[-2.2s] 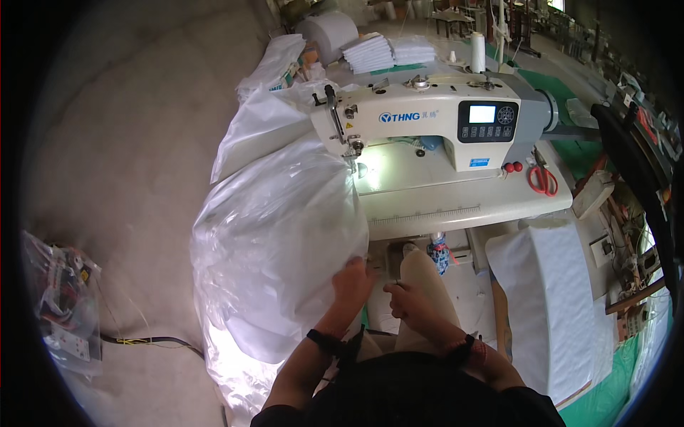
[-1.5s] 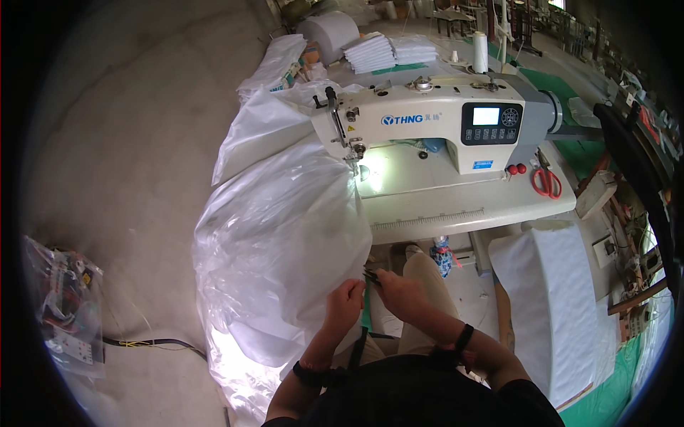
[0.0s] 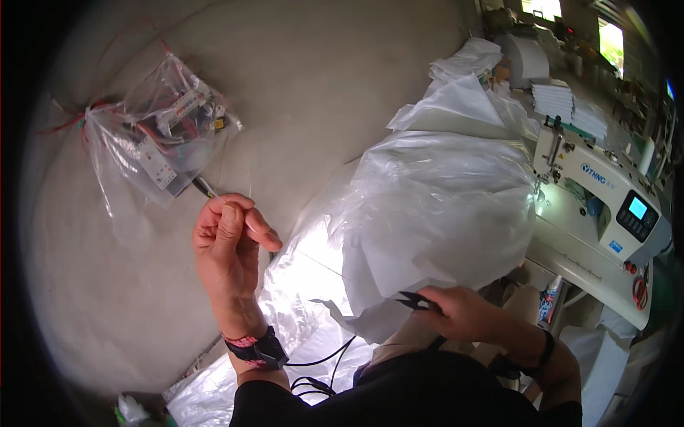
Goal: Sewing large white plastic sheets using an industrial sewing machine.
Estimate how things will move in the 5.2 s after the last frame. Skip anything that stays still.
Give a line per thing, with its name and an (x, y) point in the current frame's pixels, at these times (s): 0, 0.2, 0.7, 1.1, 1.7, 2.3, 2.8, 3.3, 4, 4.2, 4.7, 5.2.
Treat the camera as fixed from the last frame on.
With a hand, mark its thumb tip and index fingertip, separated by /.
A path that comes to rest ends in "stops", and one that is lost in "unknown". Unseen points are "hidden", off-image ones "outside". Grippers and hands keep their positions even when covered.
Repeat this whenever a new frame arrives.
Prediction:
large translucent white plastic sheet: (433, 208) (433, 208) (433, 208) (433, 208) (472, 205) (466, 179) (474, 166) (467, 173) (476, 187) (492, 182) (489, 188) (482, 191)
black thread snips: (418, 302) (401, 308) (395, 305) (394, 301) (578, 235) (585, 241) stops
left hand: (224, 206)/(246, 202) (218, 213)/(239, 209) (210, 214)/(232, 208) (208, 221)/(225, 214) (338, 243)/(334, 217) (418, 190)/(413, 179) (428, 163)/(423, 161) (447, 165)/(444, 157) (492, 241)/(488, 229) (479, 227)/(479, 222) (465, 326)/(473, 315) (423, 192)/(416, 181)
right hand: (421, 315)/(421, 300) (401, 320)/(405, 308) (396, 316)/(407, 310) (392, 311)/(406, 308) (576, 245)/(581, 242) (461, 284)/(460, 287) (454, 309)/(447, 309) (481, 289)/(472, 291) (478, 293)/(469, 295) (479, 294)/(471, 298) (495, 282)/(484, 286) (494, 284)/(485, 288)

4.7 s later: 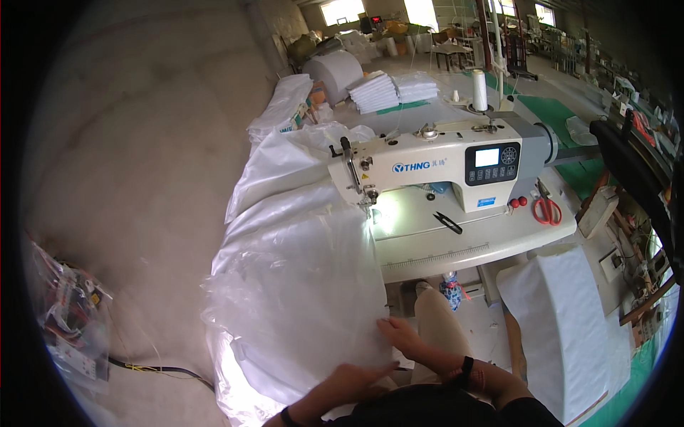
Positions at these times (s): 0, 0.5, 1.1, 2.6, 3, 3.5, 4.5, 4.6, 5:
large translucent white plastic sheet: (301, 265) (302, 266) (300, 268) (297, 240) (299, 249) (288, 268) (299, 263) (300, 259) (306, 249)
left hand: (375, 377)/(377, 363) (269, 282)/(259, 274) (368, 337)/(364, 339) (281, 244)/(276, 235) (289, 248)/(286, 246) (353, 333)/(347, 326) (286, 285)/(275, 274) (279, 284)/(266, 273) (273, 263)/(263, 254)
right hand: (378, 322)/(373, 329) (379, 324)/(375, 330) (378, 313)/(377, 318) (371, 242)/(375, 226) (380, 297)/(388, 288) (385, 366)/(378, 354) (373, 335)/(363, 336) (394, 363)/(390, 368) (392, 310)/(389, 313)

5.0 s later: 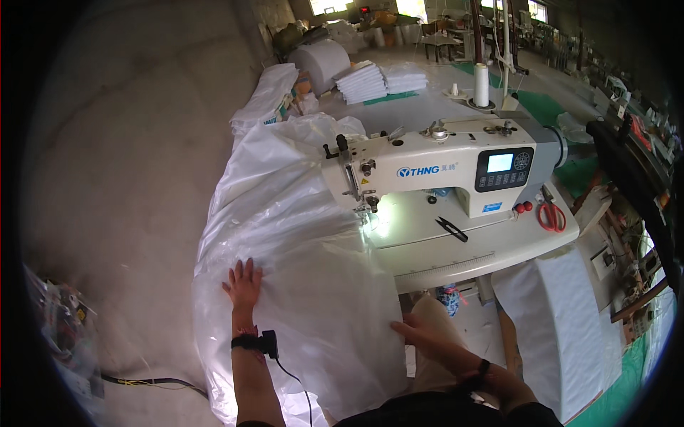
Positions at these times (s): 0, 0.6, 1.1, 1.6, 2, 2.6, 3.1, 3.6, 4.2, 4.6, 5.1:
large translucent white plastic sheet: (297, 262) (294, 278) (293, 281) (291, 284) (287, 280) (286, 261) (287, 250) (288, 256) (293, 257) (284, 253) (277, 257)
left hand: (260, 272)/(249, 261) (303, 318)/(300, 313) (393, 359)/(386, 355) (396, 357)/(386, 353) (392, 364)/(385, 363) (281, 292)/(269, 277) (279, 255)/(270, 243) (325, 309)/(325, 303) (313, 324)/(313, 319) (228, 289)/(229, 287) (211, 340)/(209, 339)
right hand: (393, 324)/(388, 325) (391, 354)/(384, 355) (388, 320)/(382, 318) (388, 303)/(386, 300) (391, 311)/(391, 291) (378, 296)/(379, 274) (373, 254)/(371, 236) (402, 325)/(401, 317) (420, 347)/(415, 345) (370, 361)/(369, 363) (377, 361)/(379, 364)

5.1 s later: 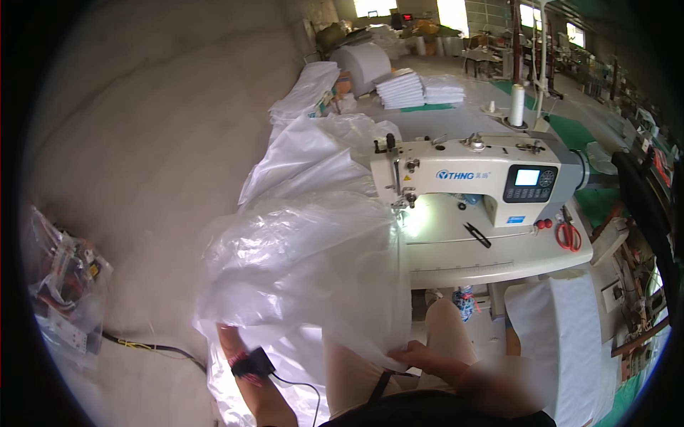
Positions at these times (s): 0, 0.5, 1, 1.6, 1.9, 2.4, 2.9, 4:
large translucent white plastic sheet: (310, 240) (306, 255) (311, 254) (322, 257) (327, 259) (324, 273) (319, 274) (314, 267)
left hand: (230, 312)/(227, 311) (336, 316)/(325, 305) (364, 311)/(357, 302) (413, 344)/(409, 347) (393, 350)/(383, 339) (416, 402)/(410, 401) (392, 361)/(391, 355) (226, 336)/(226, 321)
right hand: (389, 352)/(390, 357) (384, 362)/(381, 360) (399, 328)/(394, 323) (406, 331)/(397, 334) (411, 337)/(404, 336) (414, 346)/(406, 342) (415, 344)/(407, 341) (417, 370)/(418, 348)

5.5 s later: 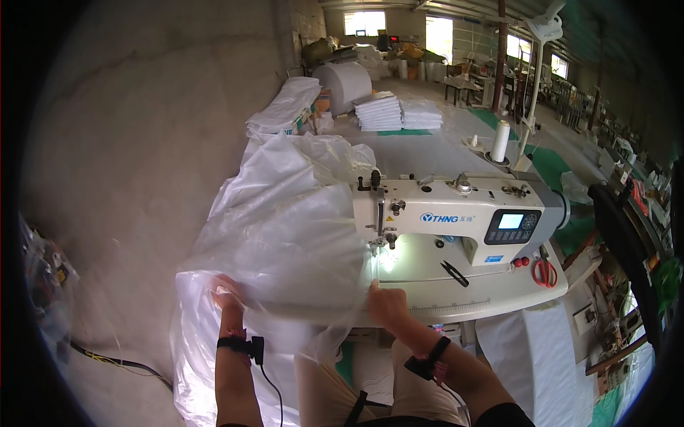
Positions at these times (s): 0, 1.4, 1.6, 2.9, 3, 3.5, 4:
large translucent white plastic sheet: (283, 240) (289, 227) (283, 230) (298, 229) (299, 231) (295, 231) (291, 230)
left hand: (231, 286)/(223, 280) (207, 251)/(201, 242) (333, 287)/(327, 265) (321, 285)/(313, 283) (331, 284)/(328, 284) (387, 342)/(380, 340) (321, 282)/(310, 263)
right hand: (376, 299)/(378, 282) (381, 285)/(385, 284) (381, 282)/(386, 282) (374, 297)/(375, 299) (377, 295)/(378, 297) (383, 290)/(389, 282) (381, 284)/(385, 285)

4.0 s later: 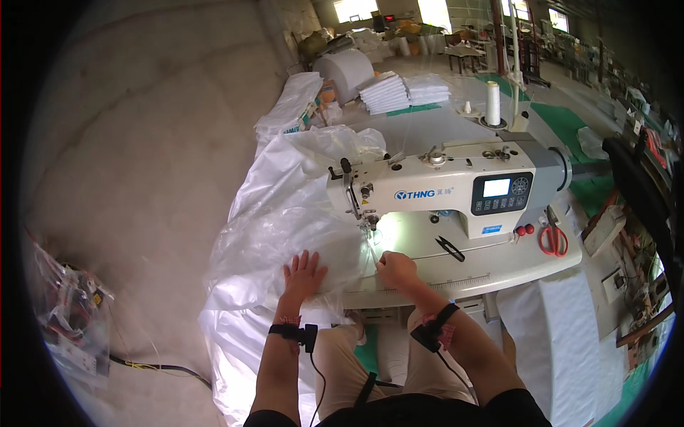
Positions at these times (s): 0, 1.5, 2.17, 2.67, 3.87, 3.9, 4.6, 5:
left hand: (323, 269)/(313, 252) (365, 266)/(361, 261) (369, 264)/(367, 261) (369, 266)/(366, 263) (372, 265)/(369, 263) (372, 263)/(369, 261) (367, 276)/(376, 263) (366, 276)/(376, 265)

